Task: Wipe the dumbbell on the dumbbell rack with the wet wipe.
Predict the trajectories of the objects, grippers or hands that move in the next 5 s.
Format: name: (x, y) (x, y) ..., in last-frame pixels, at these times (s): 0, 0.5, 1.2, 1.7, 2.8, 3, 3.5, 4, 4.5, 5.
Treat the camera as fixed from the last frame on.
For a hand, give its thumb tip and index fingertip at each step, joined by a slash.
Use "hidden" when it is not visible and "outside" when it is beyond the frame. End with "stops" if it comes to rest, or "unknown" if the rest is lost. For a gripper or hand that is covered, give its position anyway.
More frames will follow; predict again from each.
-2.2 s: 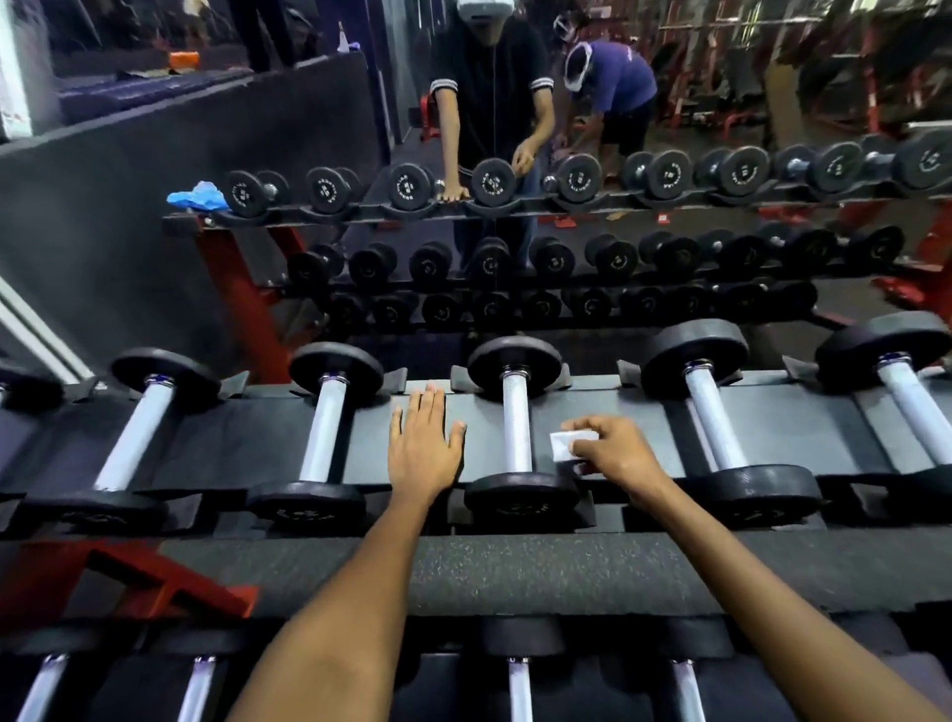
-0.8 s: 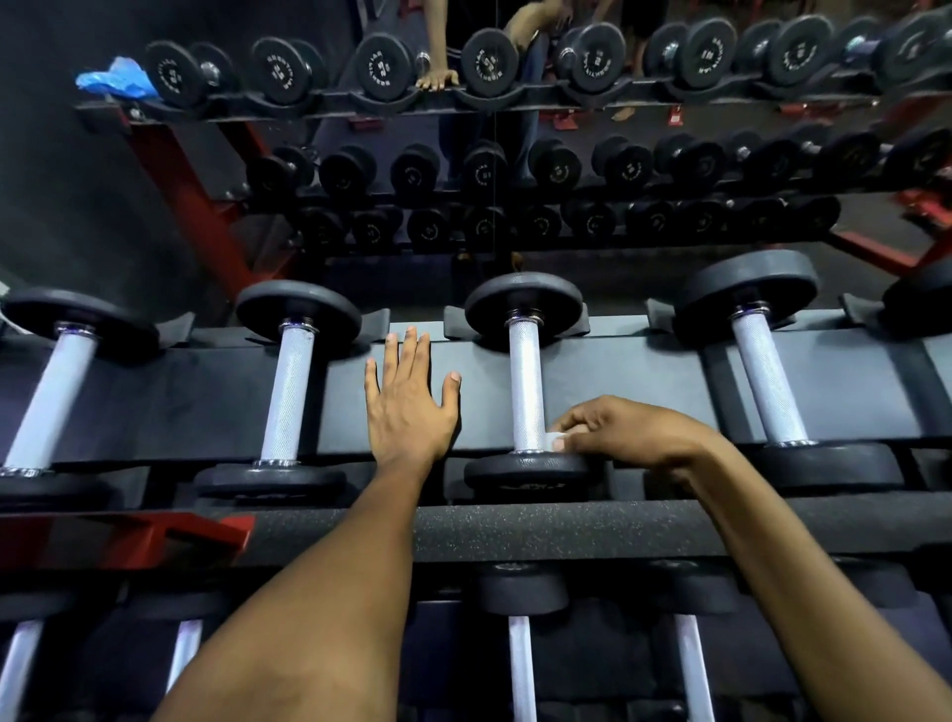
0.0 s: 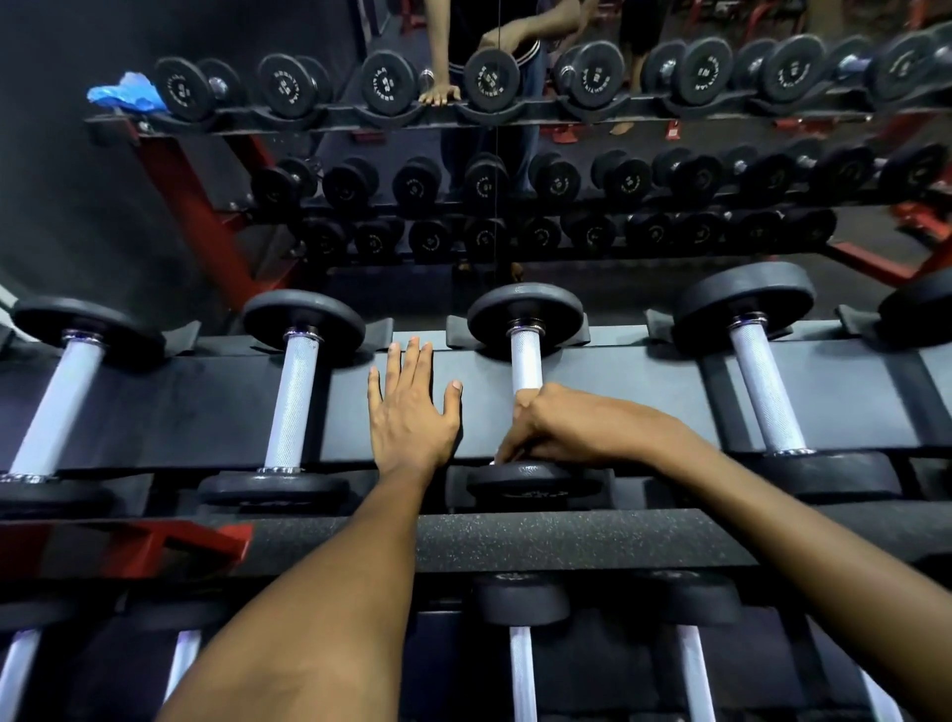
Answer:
white wet wipe: (550, 436) (578, 435) (530, 430) (502, 452) (517, 438) (513, 352) (527, 362) (541, 371) (553, 379) (528, 408)
right hand: (523, 449)/(492, 454) (587, 436)/(559, 432) (537, 431)/(529, 416) (491, 443)/(496, 430) (547, 442)/(518, 438) (541, 362)/(513, 360) (528, 387)/(516, 400) (529, 441)/(513, 459) (563, 372)/(546, 365) (556, 418)/(523, 405)

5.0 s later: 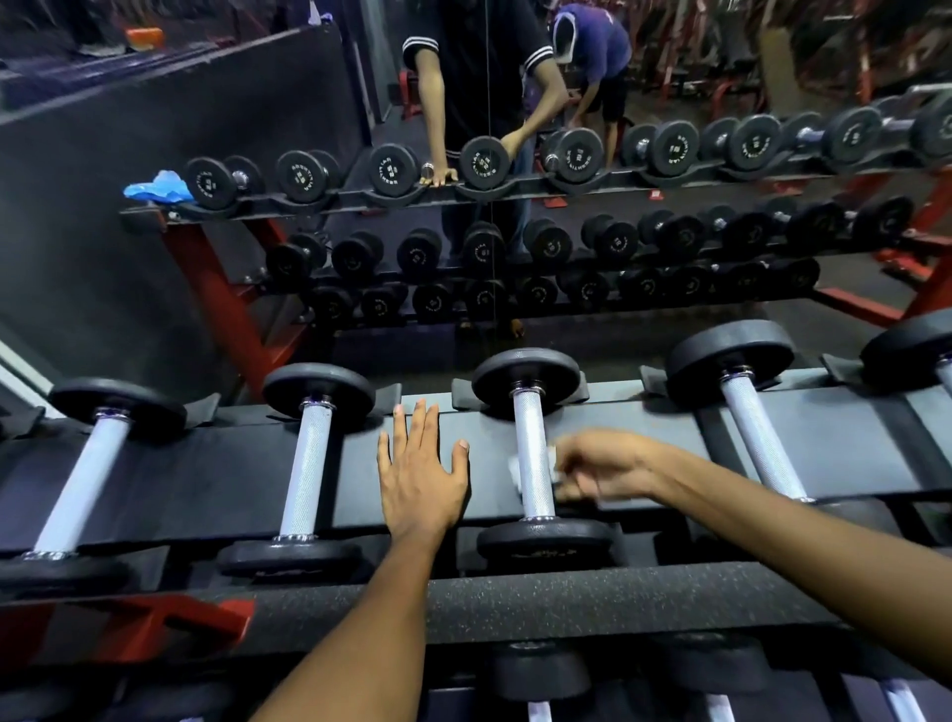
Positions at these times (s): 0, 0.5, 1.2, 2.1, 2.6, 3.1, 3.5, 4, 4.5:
white wet wipe: (533, 466) (559, 459) (535, 493) (495, 411) (508, 397) (510, 408) (568, 414) (544, 413) (544, 405)
right hand: (560, 474)/(528, 463) (559, 446)/(557, 445) (536, 486)/(531, 483) (514, 407)/(502, 408) (529, 386)/(500, 382) (544, 400)/(507, 388) (569, 416)/(566, 423) (538, 401)/(522, 401) (546, 397)/(541, 381)

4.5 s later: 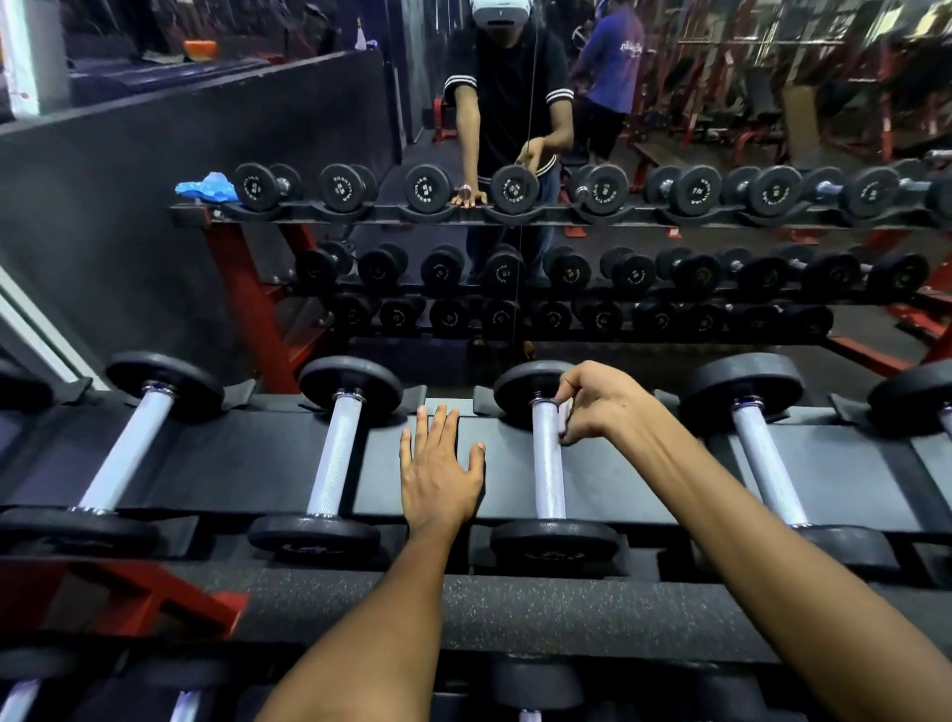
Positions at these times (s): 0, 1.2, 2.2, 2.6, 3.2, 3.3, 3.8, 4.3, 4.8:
white wet wipe: (564, 415) hidden (563, 421) (562, 414) (572, 442) (598, 458) (711, 464) (849, 473) (799, 504)
left hand: (475, 438)/(448, 401) (474, 438)/(447, 404) (475, 438)/(448, 402) (475, 437)/(446, 398) (474, 440)/(445, 402) (474, 442)/(446, 403) (630, 422)/(619, 413) (687, 449)/(645, 412) (684, 450)/(642, 411)
right hand: (566, 408)/(562, 393) (545, 428)/(533, 430) (560, 411)/(555, 409) (544, 398)/(546, 390) (583, 445)/(582, 443) (606, 460)/(603, 455) (716, 463)/(725, 449) (838, 476)/(859, 469) (796, 512)/(783, 513)

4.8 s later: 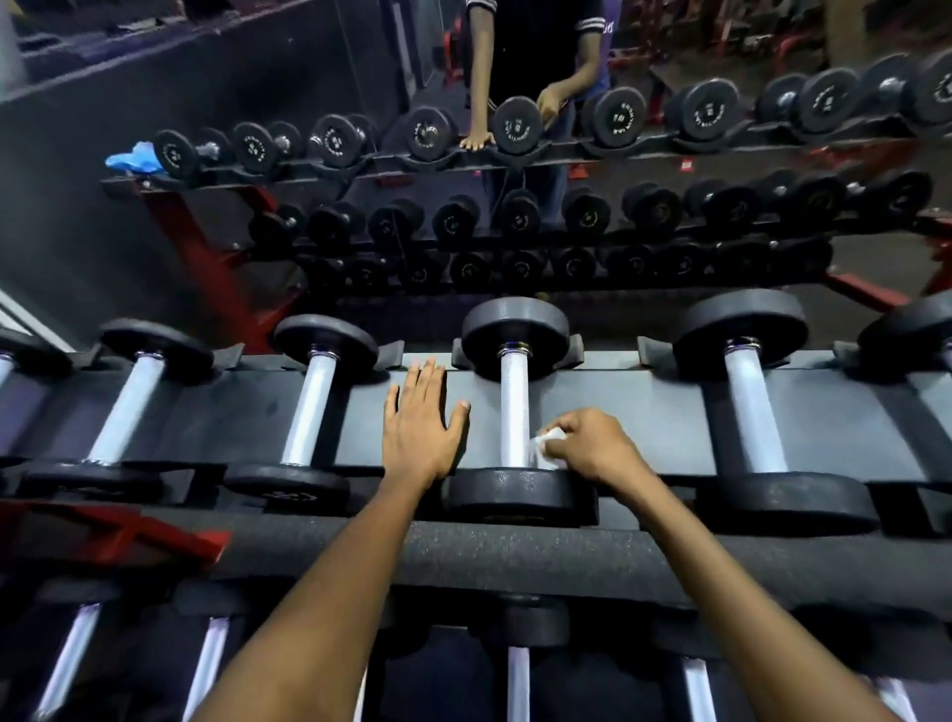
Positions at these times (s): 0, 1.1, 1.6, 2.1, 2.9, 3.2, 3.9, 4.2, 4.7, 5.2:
white wet wipe: (547, 448) (537, 455) (494, 462) (551, 460) (526, 454) (539, 380) (531, 378) (528, 369) (523, 406) (496, 443)
right hand: (541, 456)/(531, 457) (524, 464)/(528, 463) (500, 452)/(474, 461) (559, 456)/(538, 454) (531, 469)/(516, 460) (538, 406)/(527, 395) (528, 385)/(525, 378) (526, 385)/(516, 374) (523, 402)/(509, 397) (516, 427)/(501, 426)

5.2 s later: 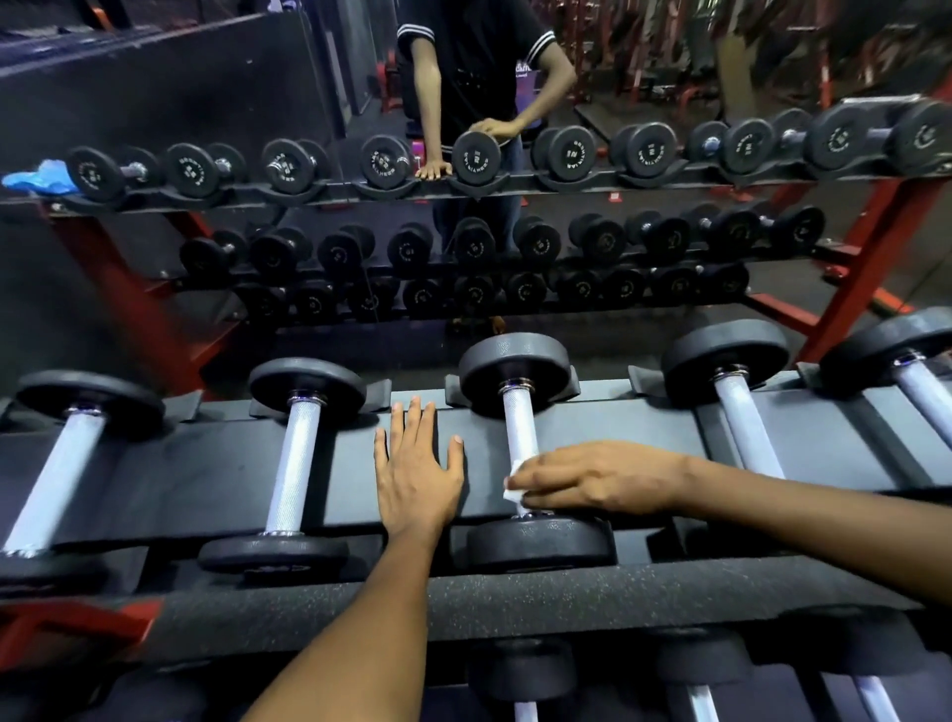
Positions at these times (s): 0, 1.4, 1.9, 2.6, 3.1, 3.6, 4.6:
white wet wipe: (515, 488) hidden (542, 445) (513, 397) (537, 415) (499, 418) (489, 376)
right hand: (537, 470)/(515, 469) (502, 447)/(507, 443) (561, 422)/(516, 444) (539, 407)/(514, 394) (517, 403)/(522, 394) (497, 399)/(496, 395) (499, 384)/(472, 384)

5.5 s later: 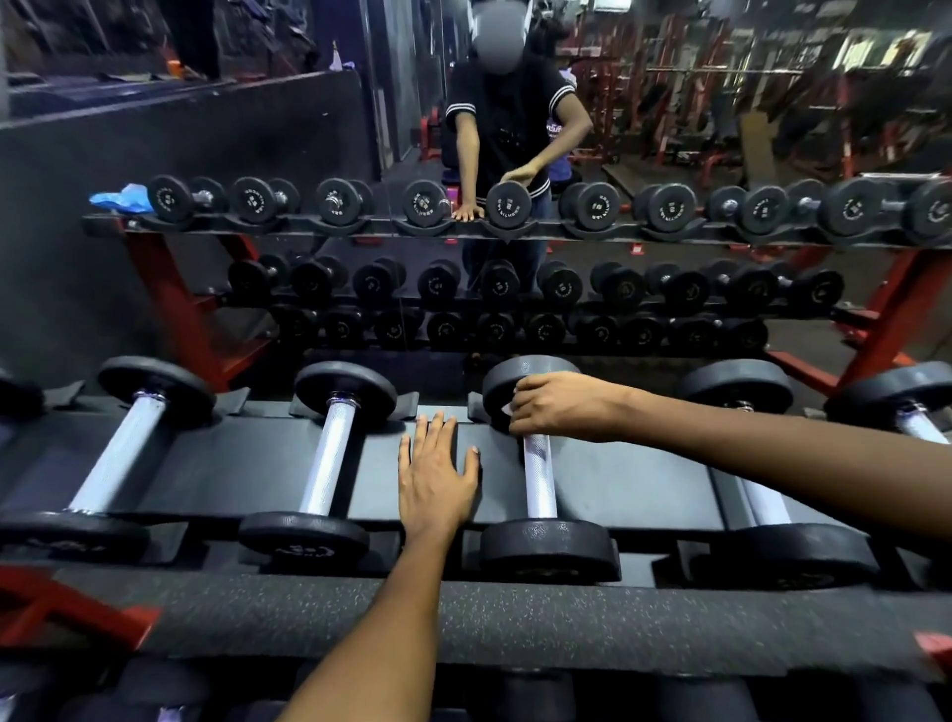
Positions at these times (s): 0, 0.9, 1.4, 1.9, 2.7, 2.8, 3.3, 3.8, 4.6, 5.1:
white wet wipe: (509, 409) (548, 412) (550, 430) (606, 451) (873, 491) (874, 491) (812, 494) (773, 516) (794, 511) hidden
left hand: (470, 444)/(447, 411) (471, 441)/(444, 405) (470, 443)/(443, 408) (478, 452)/(461, 437) (710, 481)/(684, 465) (705, 476)/(668, 453) (663, 457)/(623, 427) (678, 456)/(637, 416) (663, 452)/(635, 413) (669, 456)/(636, 413)
right hand: (533, 424)/(532, 431) (524, 398)/(536, 392) (526, 409)/(536, 408) (607, 459)/(604, 436) (884, 505)/(871, 475) (883, 506)/(866, 478) (825, 500)/(804, 476) (790, 530)/(758, 527) (785, 519)/(777, 526) (764, 508)/(728, 516)

